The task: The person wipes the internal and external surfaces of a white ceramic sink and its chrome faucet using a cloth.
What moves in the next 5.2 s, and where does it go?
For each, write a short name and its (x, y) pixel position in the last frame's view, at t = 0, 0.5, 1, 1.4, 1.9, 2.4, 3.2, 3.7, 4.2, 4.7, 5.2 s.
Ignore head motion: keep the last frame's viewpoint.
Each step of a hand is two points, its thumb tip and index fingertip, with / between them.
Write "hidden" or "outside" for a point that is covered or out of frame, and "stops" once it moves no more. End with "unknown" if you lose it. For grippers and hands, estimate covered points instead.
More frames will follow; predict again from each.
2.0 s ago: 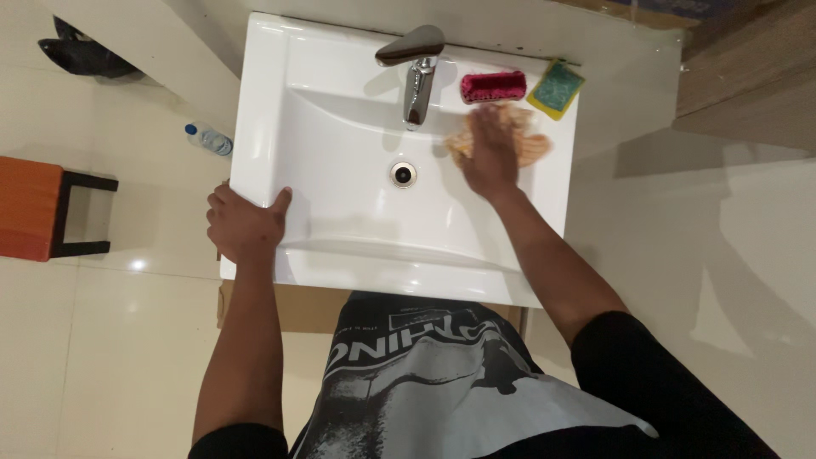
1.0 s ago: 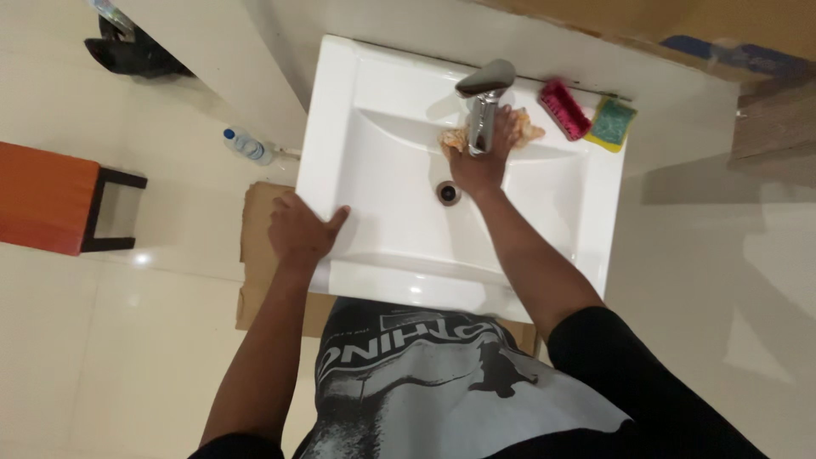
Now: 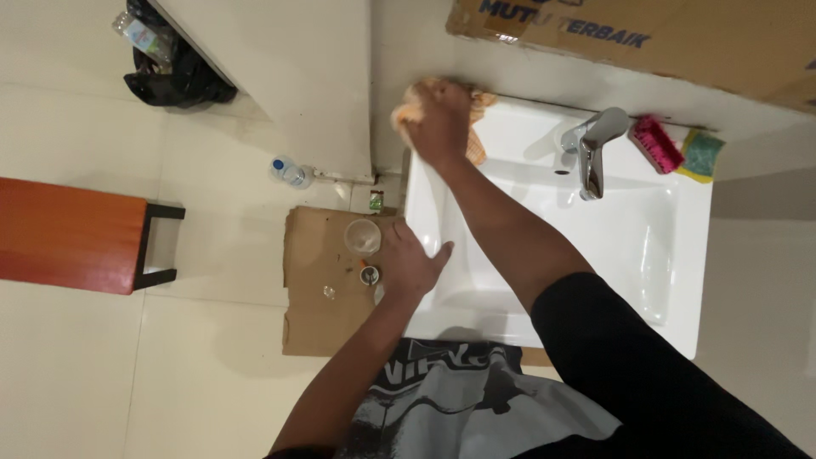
orange checked cloth: (442, 119) (430, 184) (422, 295) (502, 302) (630, 316) (689, 262) (640, 269) (625, 226) (450, 191) (540, 220) (569, 247)
left hand: (451, 246)/(400, 220) (450, 281)/(394, 227) (389, 245)/(378, 224) (431, 273)/(403, 236) (447, 282)/(413, 238) (453, 270)/(418, 236) (443, 266)/(410, 237) (435, 265)/(407, 235) (427, 270)/(397, 240) (423, 270)/(392, 240) (430, 271)/(399, 239)
right hand: (408, 119)/(417, 89) (393, 232)/(399, 223) (386, 342)/(394, 337) (475, 350)/(473, 304) (592, 328)/(618, 299) (664, 265)/(735, 252) (601, 291)/(608, 248) (612, 246)/(610, 225) (432, 227)/(441, 185) (524, 247)/(529, 218) (572, 259)/(577, 237)

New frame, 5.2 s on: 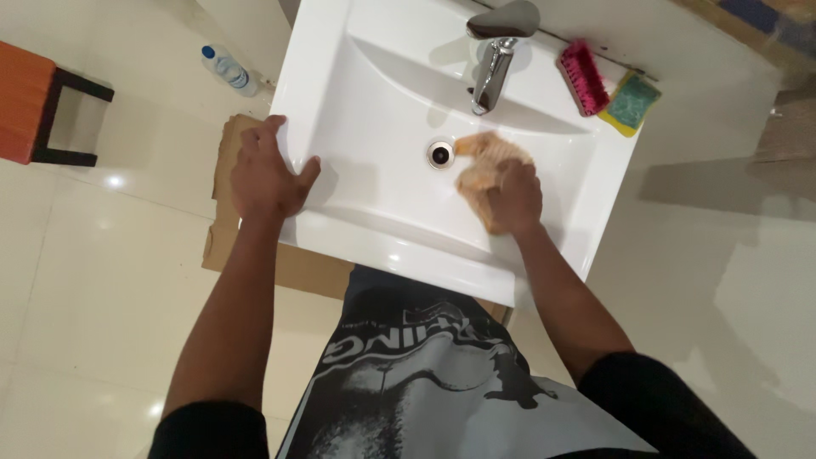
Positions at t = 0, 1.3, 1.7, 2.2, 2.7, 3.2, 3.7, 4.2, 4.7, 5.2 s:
orange checked cloth: (491, 176) (559, 130) (507, 92) (407, 37) (322, 42) (344, 186) (496, 247) (545, 183) (365, 105) (414, 216)
left hand: (314, 166)/(279, 119) (323, 168)/(285, 127) (320, 174)/(283, 134) (318, 172)/(283, 135) (324, 172)/(271, 128) (325, 171)/(262, 124) (320, 170)/(256, 121) (310, 169)/(256, 122) (311, 173)/(261, 125) (323, 174)/(276, 121)
right hand: (491, 190)/(501, 166) (561, 141)/(581, 124) (484, 106)/(498, 78) (374, 50)/outside (302, 81)/(290, 28) (315, 216)/(329, 167) (492, 249)/(499, 258) (502, 216)/(517, 171) (338, 143)/(357, 88) (397, 229)/(399, 223)

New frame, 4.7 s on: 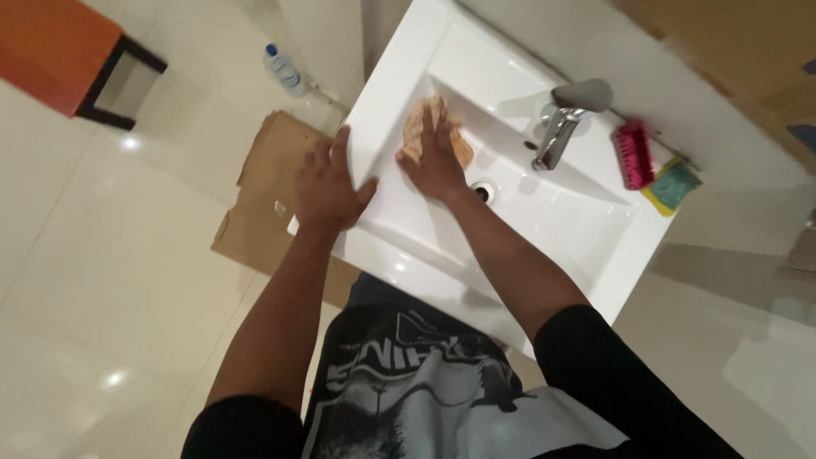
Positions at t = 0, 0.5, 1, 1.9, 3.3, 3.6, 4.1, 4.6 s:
orange checked cloth: (433, 131) (450, 244) (543, 256) (425, 136) (436, 54) (387, 147) (368, 246) (430, 125)
left hand: (374, 186)/(341, 131) (385, 189)/(356, 131) (392, 194)/(363, 136) (391, 200)/(359, 145) (393, 198)/(345, 142) (350, 193)/(328, 147) (342, 220)/(341, 162) (360, 214)/(351, 159)
right hand: (398, 161)/(429, 114) (433, 253)/(432, 247) (531, 262)/(537, 240) (398, 166)/(422, 121) (393, 74)/(426, 30) (354, 187)/(391, 133) (348, 265)/(371, 245) (419, 124)/(437, 119)

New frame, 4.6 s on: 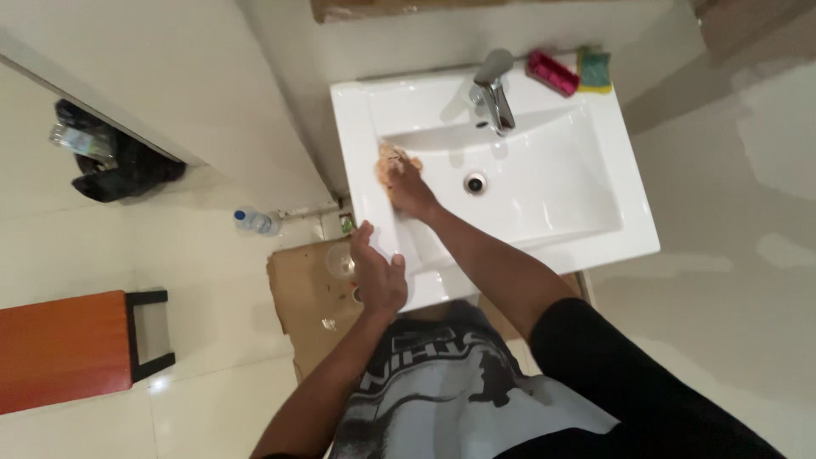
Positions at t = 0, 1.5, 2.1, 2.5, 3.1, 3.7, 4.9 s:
orange checked cloth: (396, 167) (508, 243) (630, 167) (625, 121) (656, 213) (608, 123) (569, 241)
right hand: (388, 172)/(397, 160) (495, 275)/(494, 248) (603, 189)/(648, 155) (605, 140)/(634, 116) (648, 212)/(644, 216) (597, 131)/(605, 128) (554, 268)/(536, 236)

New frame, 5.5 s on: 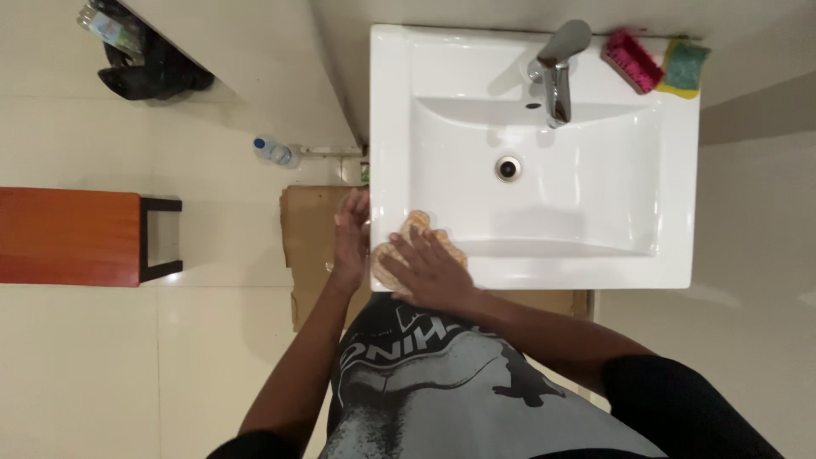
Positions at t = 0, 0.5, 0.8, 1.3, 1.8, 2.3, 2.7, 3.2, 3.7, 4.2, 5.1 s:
orange checked cloth: (416, 252) (383, 160) (388, 86) (494, 60) (407, 116) (427, 197) (501, 216) (695, 226) (698, 168) (710, 165) (684, 167)
left hand: (335, 214)/(356, 190) (321, 210)/(318, 187) (419, 249)/(368, 196) (419, 246)/(366, 192) (420, 245)/(366, 192) (410, 239)/(366, 193) (415, 240)/(367, 198) (421, 208)/(365, 187) (441, 209)/(387, 191) (439, 204)/(383, 190) (445, 196)/(392, 181)
right hand: (395, 297)/(380, 255) (345, 208)/(362, 203) (352, 117)/(359, 107) (458, 71)/(485, 29) (386, 150)/(391, 116) (407, 209)/(423, 183) (473, 216)/(480, 236) (636, 244)/(662, 216) (641, 203)/(673, 161) (656, 210)/(684, 166) (680, 161)/(686, 155)

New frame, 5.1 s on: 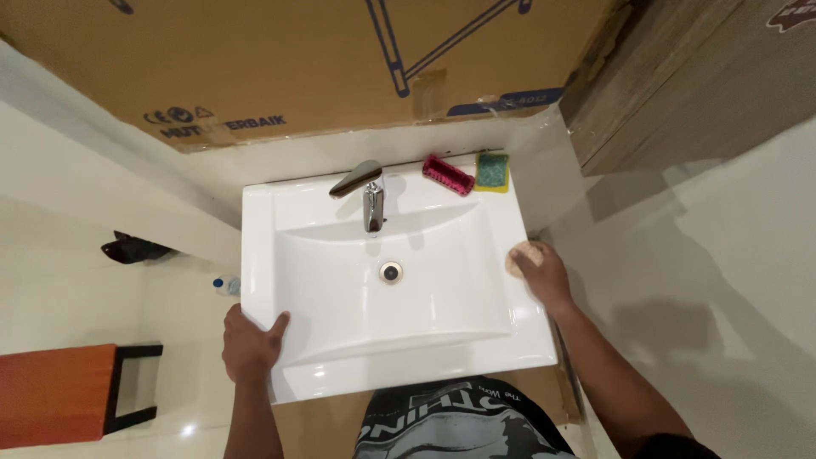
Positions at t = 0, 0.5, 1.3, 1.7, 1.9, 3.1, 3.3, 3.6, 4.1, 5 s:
orange checked cloth: (523, 259) (541, 314) (470, 326) (407, 328) (340, 338) (451, 252) (380, 276) (285, 271) (408, 280) (498, 323)
left hand: (288, 318)/(242, 310) (289, 320)/(240, 313) (292, 325)/(246, 315) (280, 329)/(230, 318) (280, 330)/(236, 319) (277, 338)/(234, 328) (278, 340)/(235, 330) (274, 342)/(228, 331) (276, 338)/(232, 324) (278, 322)/(232, 313)
right hand: (511, 255)/(527, 246) (531, 309)/(546, 291) (447, 346)/(462, 334) (402, 351)/(401, 349) (345, 363)/(339, 348) (447, 279)/(446, 241) (389, 298)/(378, 266) (296, 303)/(283, 265) (414, 312)/(407, 276) (494, 348)/(502, 329)

